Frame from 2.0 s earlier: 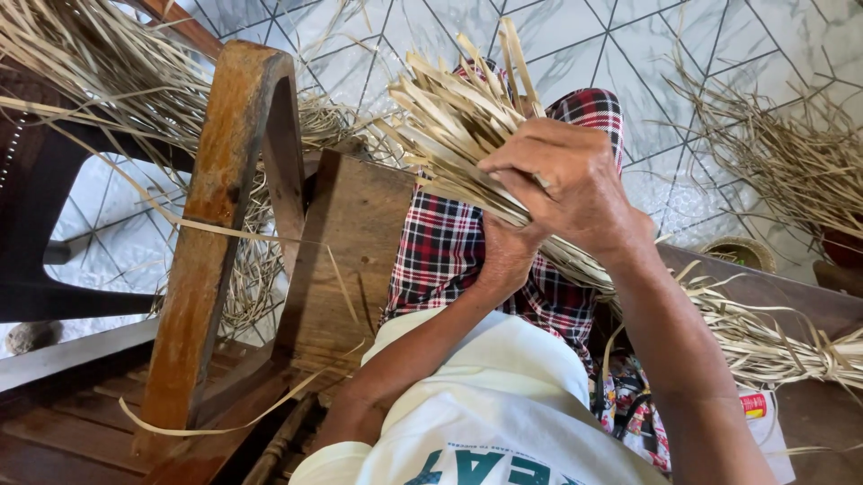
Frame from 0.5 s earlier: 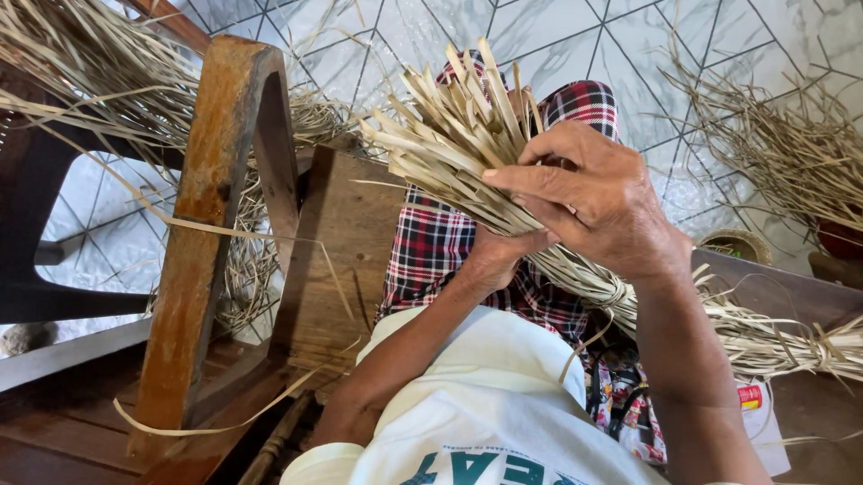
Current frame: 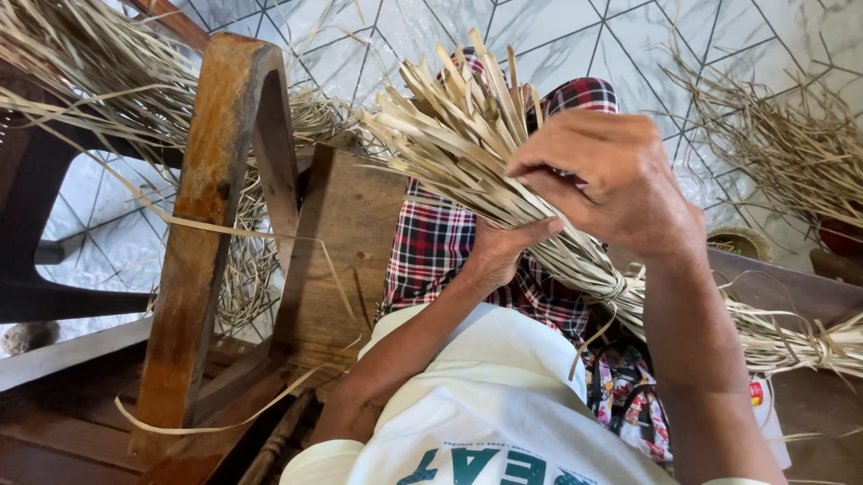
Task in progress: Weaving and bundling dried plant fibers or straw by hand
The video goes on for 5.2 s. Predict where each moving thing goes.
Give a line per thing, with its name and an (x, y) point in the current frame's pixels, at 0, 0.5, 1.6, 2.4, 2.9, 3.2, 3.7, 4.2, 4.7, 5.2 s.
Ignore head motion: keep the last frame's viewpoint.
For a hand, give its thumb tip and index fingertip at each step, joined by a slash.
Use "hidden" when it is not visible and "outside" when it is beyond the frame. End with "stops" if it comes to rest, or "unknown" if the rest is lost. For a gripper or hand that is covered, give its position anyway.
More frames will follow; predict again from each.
long tied bundle of dried straw strips: (577, 260) (576, 257) (568, 250) (537, 238) (553, 197) (567, 173) (573, 217) (556, 235) (528, 253) (548, 258)
left hand: (560, 225)/(536, 177) (560, 220)/(518, 161) (537, 203)/(521, 171) (459, 205)/(447, 153) (459, 167)/(457, 111) (515, 227)/(499, 170) (583, 191)/(559, 162) (560, 194)/(561, 188) (476, 218)/(541, 193) (488, 220)/(562, 192)
right hand: (512, 165)/(509, 167) (478, 136)/(475, 144) (497, 134)/(498, 83) (579, 269)/(545, 219) (567, 236)/(580, 198) (574, 217)/(599, 171) (588, 263)/(601, 226) (544, 275)/(582, 211) (467, 236)/(458, 220) (432, 110)/(380, 82)

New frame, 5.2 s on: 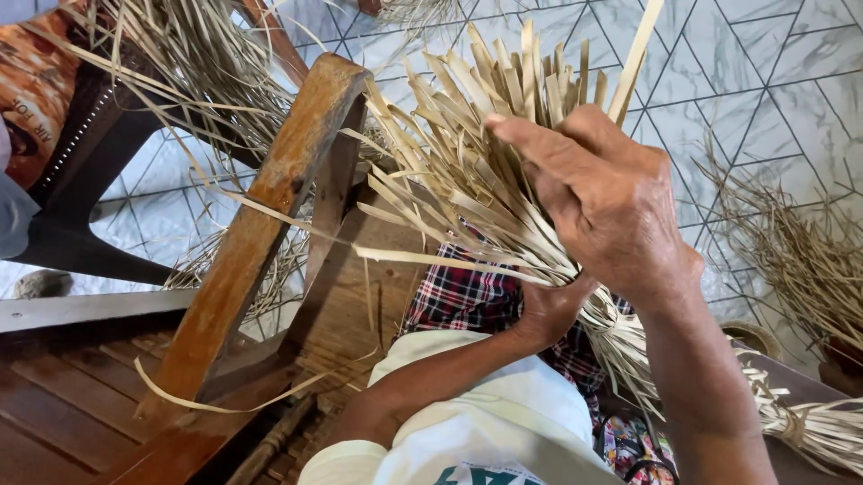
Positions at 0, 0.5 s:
left hand: (527, 263)/(605, 251) (581, 278)/(604, 251)
right hand: (540, 152)/(512, 121) (553, 183)/(562, 172)

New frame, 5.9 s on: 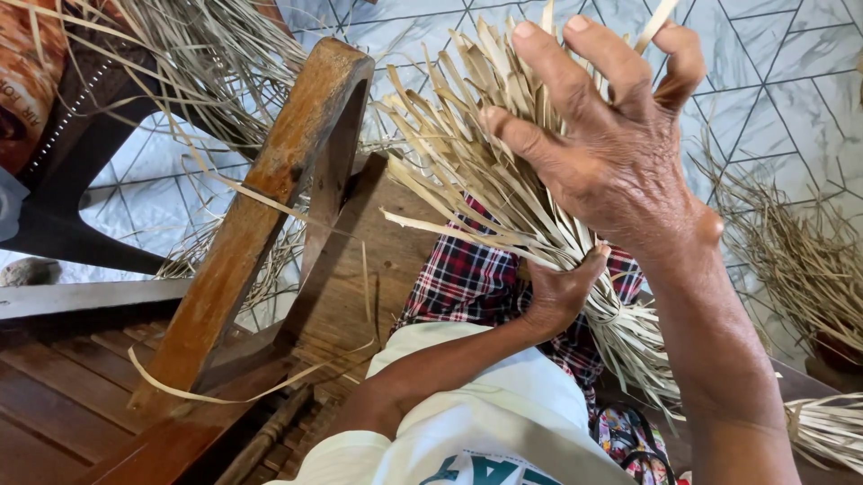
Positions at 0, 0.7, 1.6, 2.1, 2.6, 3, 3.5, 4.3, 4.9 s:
long tied bundle of dried straw strips: (599, 296) (598, 296) (599, 296) (598, 297) (602, 301) (601, 323) (604, 311) (603, 303) (603, 302)
left hand: (580, 253)/(603, 249) (533, 252)/(598, 247) (520, 250)/(610, 251) (537, 260)/(599, 246) (533, 246)/(617, 242) (551, 267)/(597, 242) (610, 275)/(590, 236) (533, 253)/(611, 264) (526, 257)/(596, 262)
right hand: (487, 115)/(493, 117) (543, 167)/(542, 162) (513, 141)/(536, 136) (770, 101)/(724, 84) (552, 131)/(578, 150) (520, 184)/(521, 180) (523, 174)/(566, 85) (561, 131)/(566, 124) (516, 80)/(518, 81)

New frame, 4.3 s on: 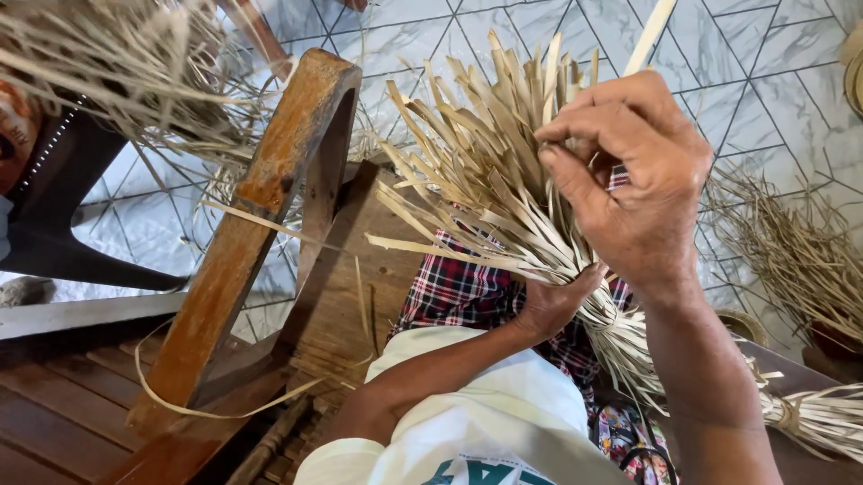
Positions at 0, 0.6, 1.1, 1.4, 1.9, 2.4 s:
left hand: (527, 256)/(604, 263) (520, 260)/(589, 262) (593, 283)/(590, 260) (530, 254)/(592, 264) (517, 259)/(591, 262) (514, 260)/(584, 259)
right hand: (544, 137)/(548, 130) (497, 88)/(499, 89) (504, 139)/(490, 125) (521, 133)/(528, 146) (480, 92)/(497, 106) (696, 68)/(659, 57)

